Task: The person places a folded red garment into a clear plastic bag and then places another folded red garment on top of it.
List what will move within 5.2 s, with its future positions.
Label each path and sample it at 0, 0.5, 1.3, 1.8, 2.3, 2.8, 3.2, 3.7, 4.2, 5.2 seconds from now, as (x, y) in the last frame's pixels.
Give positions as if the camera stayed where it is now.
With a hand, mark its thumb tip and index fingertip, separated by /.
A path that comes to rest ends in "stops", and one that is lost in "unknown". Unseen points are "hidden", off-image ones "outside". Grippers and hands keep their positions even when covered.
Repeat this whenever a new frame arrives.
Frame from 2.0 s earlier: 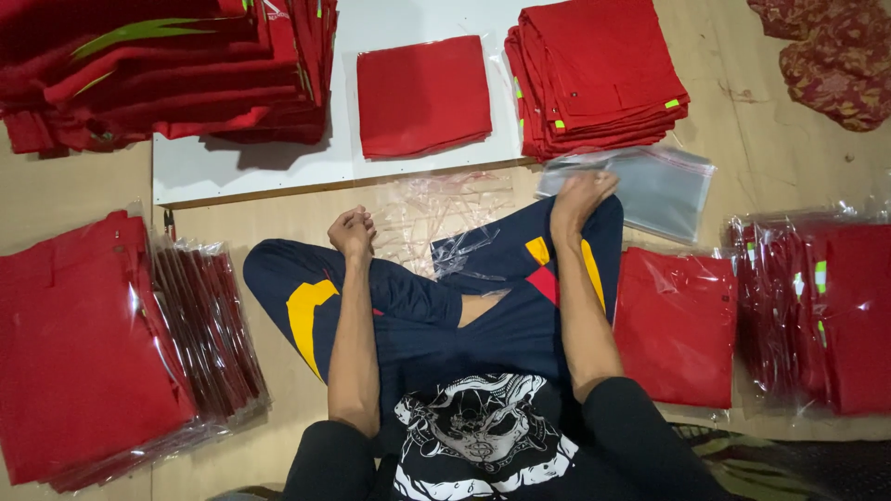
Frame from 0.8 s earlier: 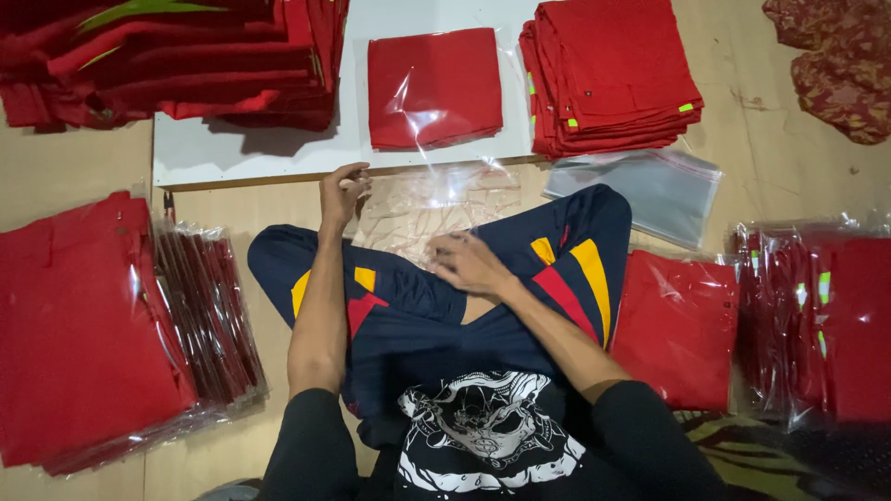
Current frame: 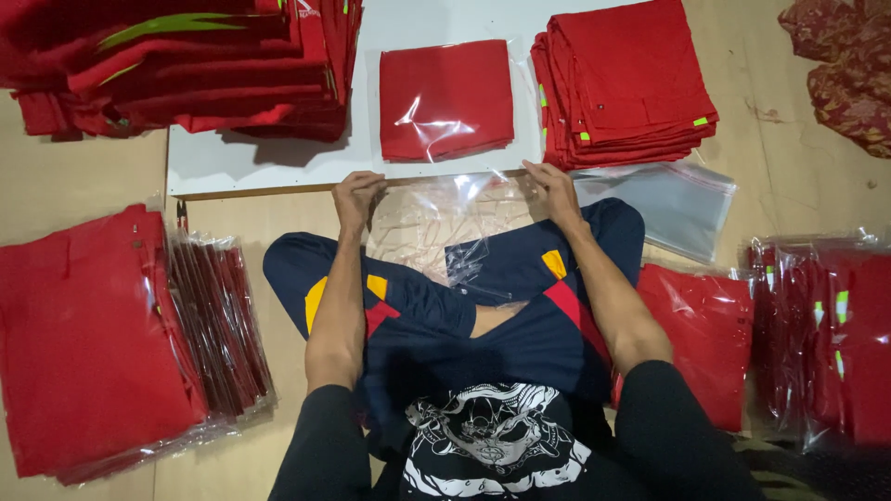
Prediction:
left hand: (385, 186)/(385, 174) (379, 189)/(383, 176) (382, 188)/(384, 175) (381, 186)/(384, 183) (378, 188)/(388, 181) (380, 190)/(386, 179) (380, 185)/(386, 180) (382, 186)/(388, 183) (376, 183)/(381, 180) (381, 167)/(380, 169)
right hand: (530, 181)/(520, 162) (534, 178)/(528, 160) (540, 178)/(531, 172) (543, 175)/(529, 169) (546, 175)/(528, 166) (550, 182)/(530, 165) (543, 174)/(529, 162) (543, 172)/(535, 172) (544, 163)/(538, 165) (544, 156)/(543, 158)

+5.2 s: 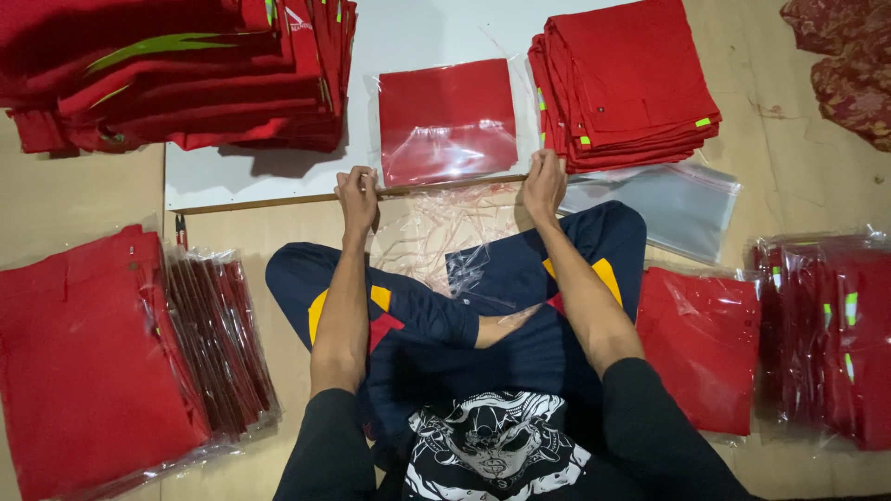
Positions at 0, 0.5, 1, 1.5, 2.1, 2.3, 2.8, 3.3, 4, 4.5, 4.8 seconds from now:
folded red garment: (447, 122) (447, 122) (451, 131) (451, 136) (449, 139) (442, 144) (437, 142) (438, 144) stops
clear plastic bag: (450, 122) (451, 125) (452, 131) (452, 136) (451, 140) (445, 146) (441, 143) (441, 147) (444, 154) stops
left hand: (375, 172)/(374, 175) (378, 176)/(374, 178) (376, 181)/(374, 184) (372, 161)/(359, 152) (374, 166)/(375, 164) (371, 171)/(374, 173) (422, 162)/(410, 136) (423, 168)/(414, 144) (443, 149)/(437, 123) stops
right hand: (537, 156)/(537, 158) (535, 160)/(536, 156) (537, 171)/(536, 170) (516, 163)/(519, 143) (497, 168)/(504, 141) (495, 172)/(499, 146) (449, 174)/(452, 145) (449, 174)/(461, 141) (445, 152)/(458, 120) stops

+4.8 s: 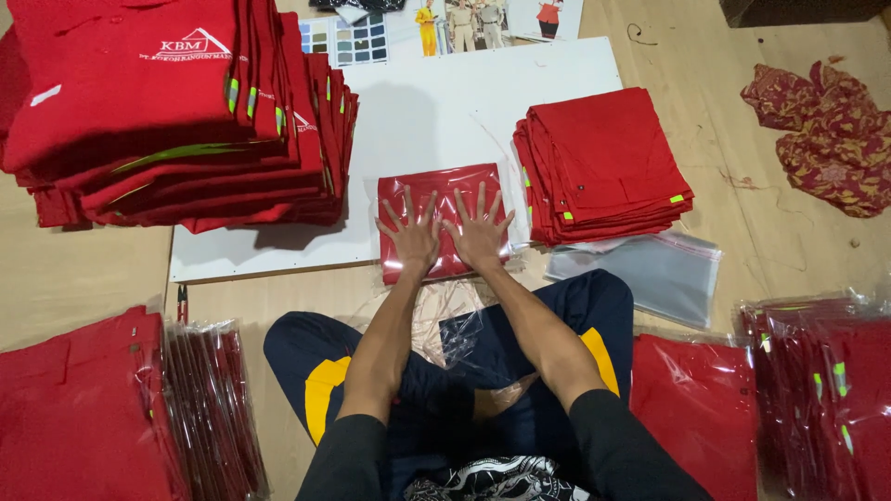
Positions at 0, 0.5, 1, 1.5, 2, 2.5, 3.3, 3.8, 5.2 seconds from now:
folded red garment: (441, 221) (441, 222) (441, 224) (440, 226) (440, 223) (441, 224) (440, 225) (439, 225) (448, 188)
clear plastic bag: (443, 221) (443, 222) (442, 224) (442, 226) (442, 223) (442, 224) (441, 225) (441, 225) (449, 190)
left hand: (441, 218)/(438, 194) (441, 218)/(438, 195) (441, 219)/(437, 196) (440, 220)/(436, 197) (439, 219)/(436, 197) (440, 219)/(436, 197) (440, 219)/(435, 198) (421, 211)/(415, 187) (449, 255)/(463, 225)
right hand: (443, 219)/(455, 191) (442, 219)/(455, 192) (443, 221)/(454, 194) (443, 222)/(454, 196) (442, 221)/(454, 194) (442, 220)/(454, 195) (443, 220)/(455, 195) (441, 222)/(454, 196) (521, 228)/(514, 228)

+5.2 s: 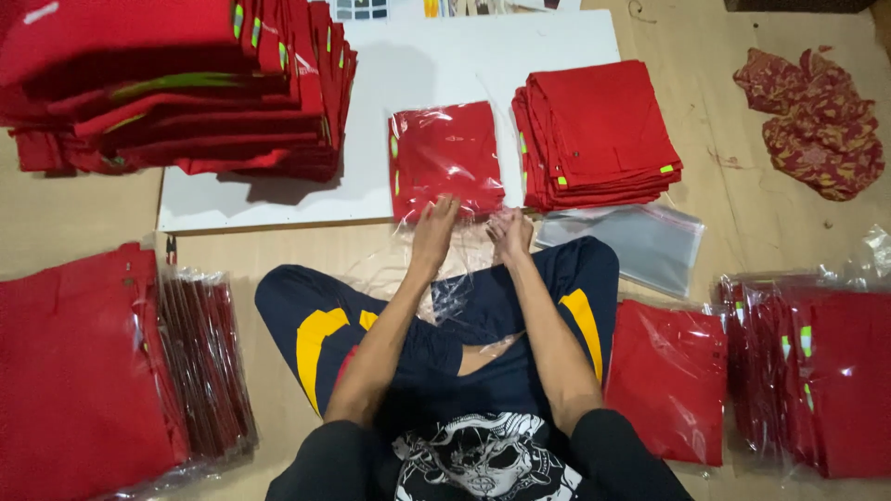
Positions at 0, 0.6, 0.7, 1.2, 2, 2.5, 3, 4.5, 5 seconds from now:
folded red garment: (445, 161) (443, 168) (443, 168) (448, 169) (435, 185) (449, 178) (423, 189) (453, 196) (462, 198)
clear plastic bag: (445, 164) (443, 172) (443, 173) (448, 172) (434, 188) (447, 178) (423, 186) (450, 191) (458, 192)
left hand: (444, 228)/(459, 199) (399, 214)/(378, 216) (398, 217)/(380, 218) (402, 220)/(395, 219) (379, 214)/(362, 209) (402, 156)/(365, 133) (406, 220)/(390, 220) (387, 170)/(383, 171) (389, 155)/(389, 161)
right hand: (515, 206)/(508, 207) (493, 218)/(494, 220) (491, 220)/(495, 219) (503, 216)/(506, 214) (491, 194)/(490, 185) (478, 227)/(497, 203) (419, 249)/(431, 234) (509, 220)/(516, 228) (504, 231)/(524, 222)

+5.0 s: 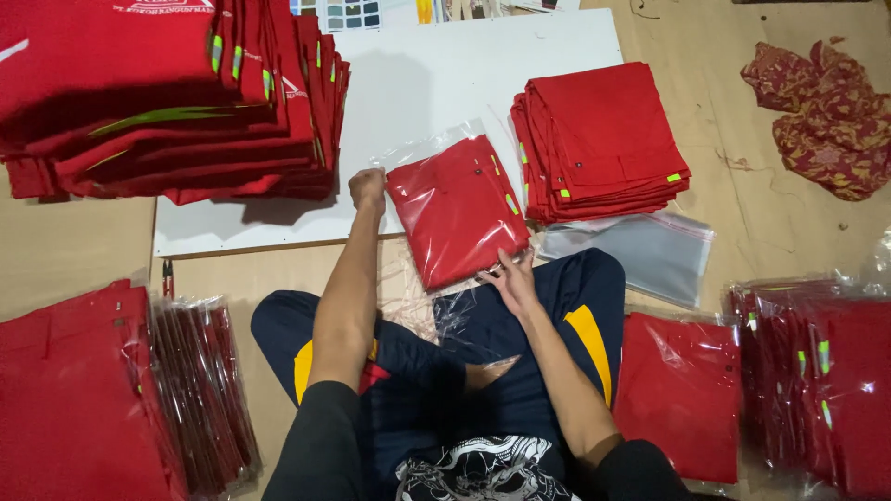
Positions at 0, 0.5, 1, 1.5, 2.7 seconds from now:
folded red garment: (458, 212) (463, 214) (459, 212) (446, 189) (438, 173)
clear plastic bag: (454, 206) (458, 209) (456, 207) (445, 183) (437, 173)
left hand: (382, 170)/(383, 175) (374, 169)/(372, 166) (378, 165)/(358, 156) (397, 203)/(378, 195) (402, 230)/(407, 233)
right hand: (501, 246)/(522, 236) (500, 248)/(519, 239) (508, 241)/(514, 235) (498, 237)/(493, 246) (497, 216)/(496, 220)

